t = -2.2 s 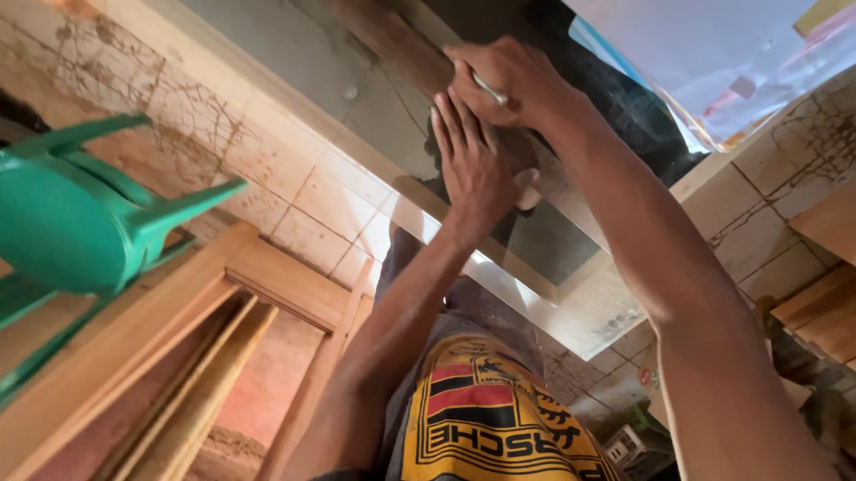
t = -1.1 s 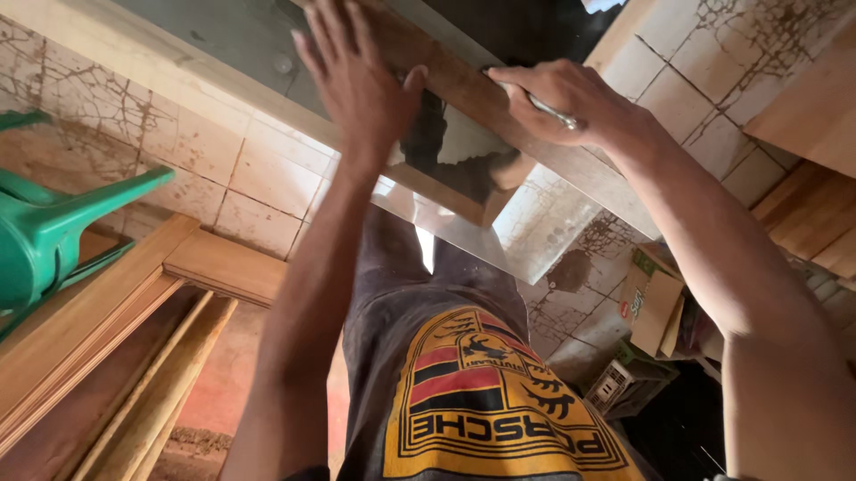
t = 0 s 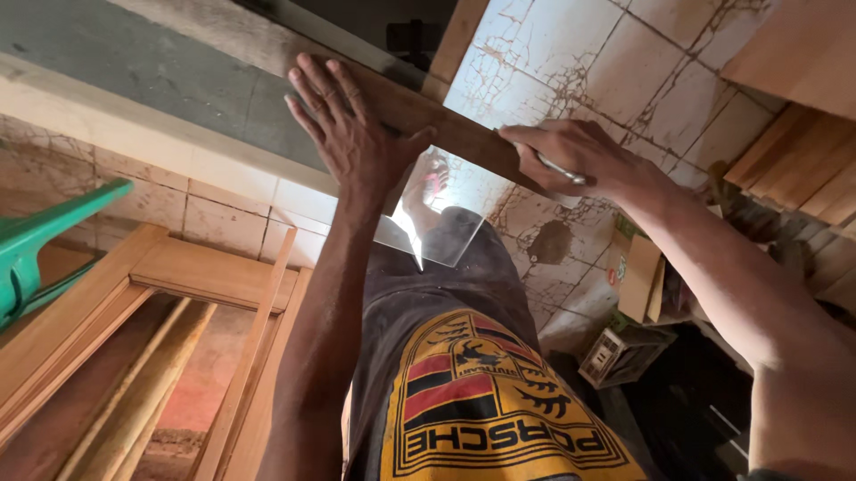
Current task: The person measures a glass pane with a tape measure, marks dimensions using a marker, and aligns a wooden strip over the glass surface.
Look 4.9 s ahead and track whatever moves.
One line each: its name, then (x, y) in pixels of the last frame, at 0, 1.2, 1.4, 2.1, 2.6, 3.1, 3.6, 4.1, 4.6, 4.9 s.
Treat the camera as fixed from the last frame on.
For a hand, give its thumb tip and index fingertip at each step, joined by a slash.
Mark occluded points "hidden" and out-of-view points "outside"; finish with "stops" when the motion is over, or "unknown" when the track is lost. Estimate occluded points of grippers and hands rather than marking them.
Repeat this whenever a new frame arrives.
long wooden straightedge strip: (368, 94) (283, 33) (199, 55) outside (28, 434) outside (194, 315) stops
large glass pane: (214, 100) (214, 100) (214, 100) (214, 100) (214, 100) (214, 100) (214, 100) (214, 100) (214, 100) (362, 82)
metal pen-shaped glass cutter: (556, 167) (556, 259) (556, 275) (452, 258) (390, 227) (353, 234) (461, 220) (572, 206) (552, 138) (559, 129)
left hand: (437, 134)/(324, 59) (399, 61)/(290, 31) (193, 74)/(242, 52) outside (96, 388)/(89, 380) outside/(114, 466) (283, 299)/(286, 295) (400, 256)/(403, 255) (515, 168)/(531, 165) (491, 135)/(508, 132)
right hand: (529, 147)/(506, 138) (550, 128)/(556, 142) (549, 229)/(557, 240) (433, 250)/(436, 242) (368, 224)/(368, 216) (321, 230)/(327, 221) (410, 312)/(415, 301) (566, 212)/(569, 186) (538, 140)/(525, 125) (546, 129)/(526, 115)

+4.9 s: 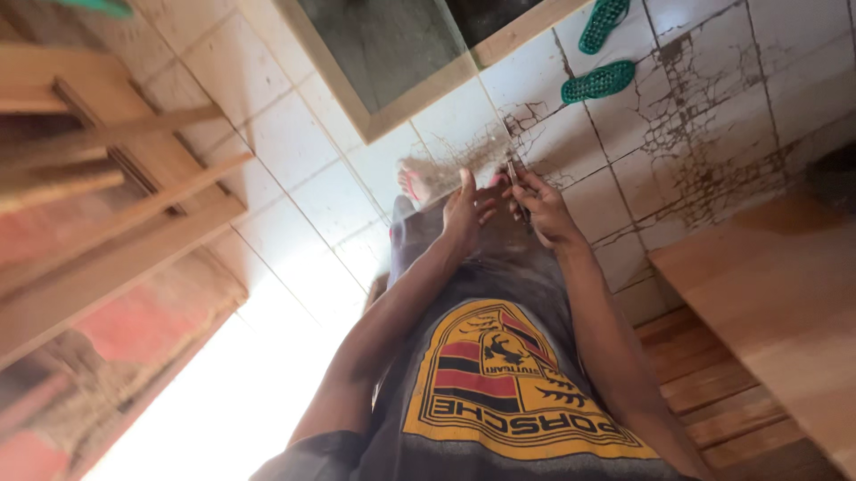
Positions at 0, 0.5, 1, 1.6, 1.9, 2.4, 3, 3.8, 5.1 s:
large glass pane: (395, 73) (399, 83) (396, 80) (384, 40) (383, 39) (366, 30) (365, 50) (365, 27) outside
metal pen-shaped glass cutter: (518, 190) (517, 183) (512, 175) (528, 132) (524, 130) (532, 135) (532, 137) (573, 98) (570, 383)
left hand: (466, 165)/(479, 178) (457, 169)/(466, 178) (457, 168)/(464, 179) (436, 157)/(448, 143) (435, 147)/(452, 130) (452, 155)/(454, 137) (447, 167)/(449, 147) (461, 142)/(461, 124) (444, 40)/(465, 40)
right hand: (508, 182)/(500, 165) (508, 180)/(494, 167) (510, 181)/(494, 163) (491, 139)/(504, 151) (494, 135)/(506, 152) (500, 132)/(509, 140) (507, 136)/(518, 147) (540, 105)/(553, 119) (562, 377)/(569, 371)

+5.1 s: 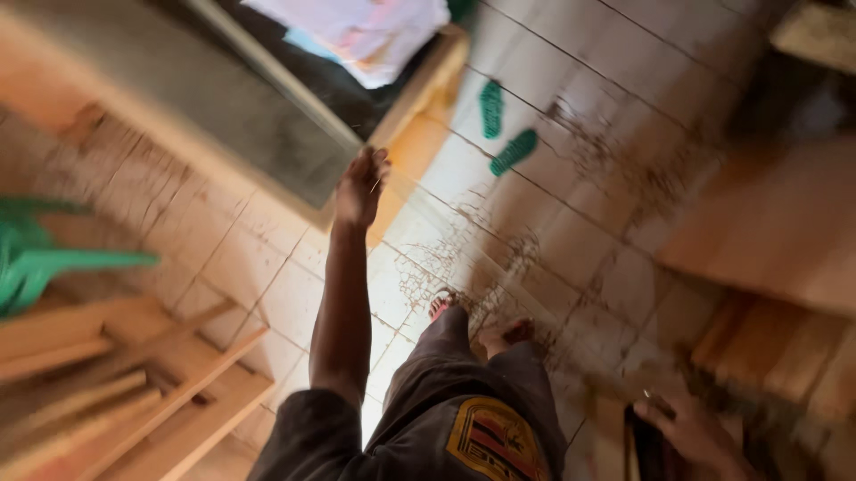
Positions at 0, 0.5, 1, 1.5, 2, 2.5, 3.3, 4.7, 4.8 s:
narrow glass offcut strip: (301, 100) (459, 163) outside outside outside outside hidden hidden hidden
metal pen-shaped glass cutter: (655, 404) outside outside outside outside outside outside outside outside
left hand: (362, 148)/(378, 144) (511, 250)/(506, 249) outside outside unknown
right hand: (641, 398)/(648, 394) (643, 450)/(671, 452) outside outside outside outside outside outside outside

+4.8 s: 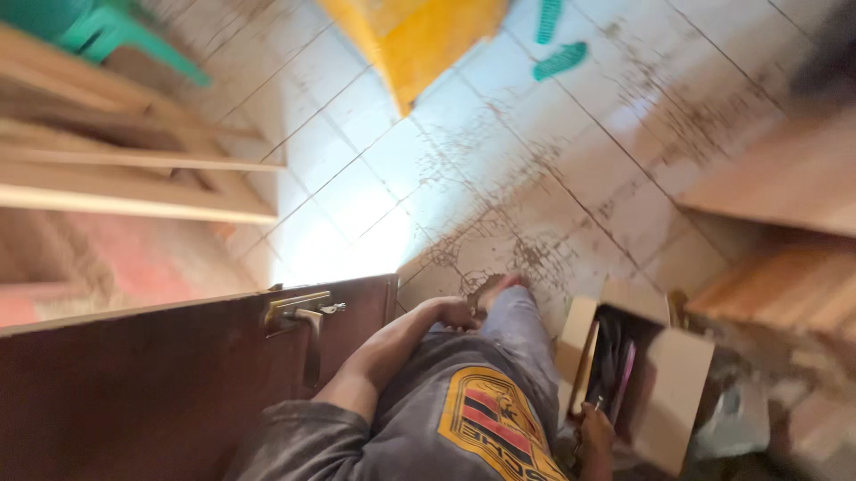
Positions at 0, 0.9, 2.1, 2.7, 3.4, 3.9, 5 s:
metal pen-shaped glass cutter: (598, 405) (554, 76) (462, 59) (466, 82) outside outside outside
left hand: (483, 336)/(479, 338) (393, 218)/(395, 223) outside outside outside outside outside
right hand: (582, 385)/(576, 394) (539, 86)/(549, 109) (462, 28)/(462, 59) (477, 56)/(475, 71) outside outside outside

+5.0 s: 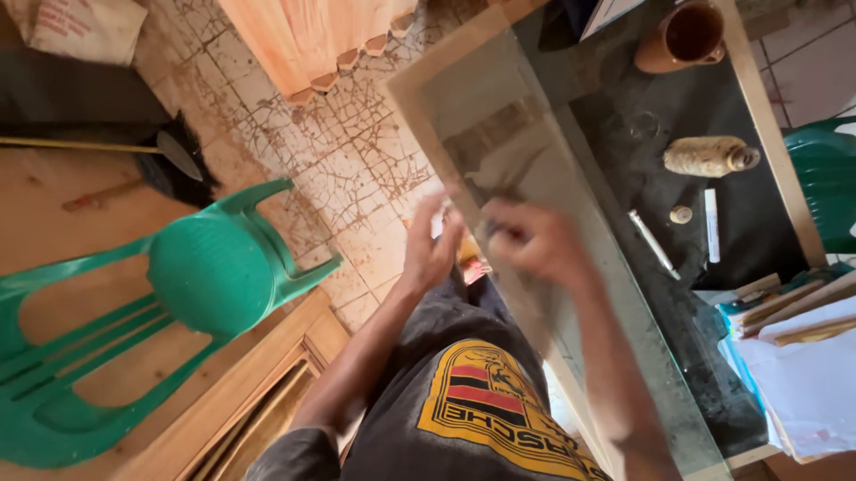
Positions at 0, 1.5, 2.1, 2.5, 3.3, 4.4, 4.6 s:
red and black tape measure: (500, 230) (295, 208) (296, 219) (361, 225) (408, 275) (487, 285) (482, 262)
white marker pen: (712, 224) (712, 224) (712, 224) (712, 224) (704, 219) (514, 350) (550, 352)
small white marker cap: (714, 254) (714, 254) (714, 254) (714, 254) hidden hidden (554, 344)
left hand: (455, 218)/(452, 195) (323, 192)/(321, 203) (327, 209)/(326, 218) (380, 203)/(390, 214) (417, 250)/(432, 259) (511, 260)/(520, 270) (509, 235)/(515, 242)
right hand: (496, 238)/(491, 215) (524, 19)/(532, 14) (529, 17)/(539, 10) (570, 117)/(578, 103) (698, 238)/(714, 218) (523, 340)/(506, 339) (540, 348)/(532, 347)

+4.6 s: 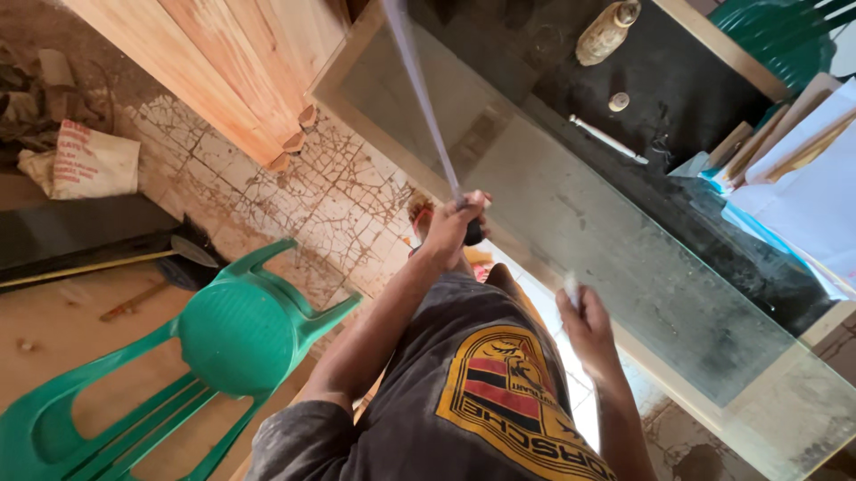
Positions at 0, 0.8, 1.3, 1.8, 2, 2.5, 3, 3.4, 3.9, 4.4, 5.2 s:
red and black tape measure: (471, 228) (473, 253) (538, 242) (655, 279) (647, 268) (644, 262) (699, 299) (710, 308) (740, 290) stops
white marker pen: (572, 293) (640, 183) (542, 245) (669, 282) (660, 272) (654, 269) (705, 302) (714, 313) (649, 269) (633, 223) (619, 234)
small white marker cap: (570, 281) (644, 171) (657, 177) stops
left hand: (482, 190)/(492, 197) (462, 216)/(481, 226) (523, 205)/(546, 206) (529, 148)/(536, 158) (522, 132)/(531, 146) (514, 119)/(520, 128) (596, 256)/(596, 252) (661, 328)/(680, 283) (652, 312)/(663, 281) (671, 343)/(687, 303) (671, 348)/(694, 309)
right hand: (561, 292)/(557, 298) (631, 162)/(655, 158) (530, 247)/(541, 219) (643, 286)/(653, 269) (634, 278)/(647, 261) (626, 273)/(641, 255) (675, 303)/(701, 281) (679, 311)/(715, 300) (653, 266)/(642, 246) (609, 218)/(598, 218) (589, 220)/(592, 217)

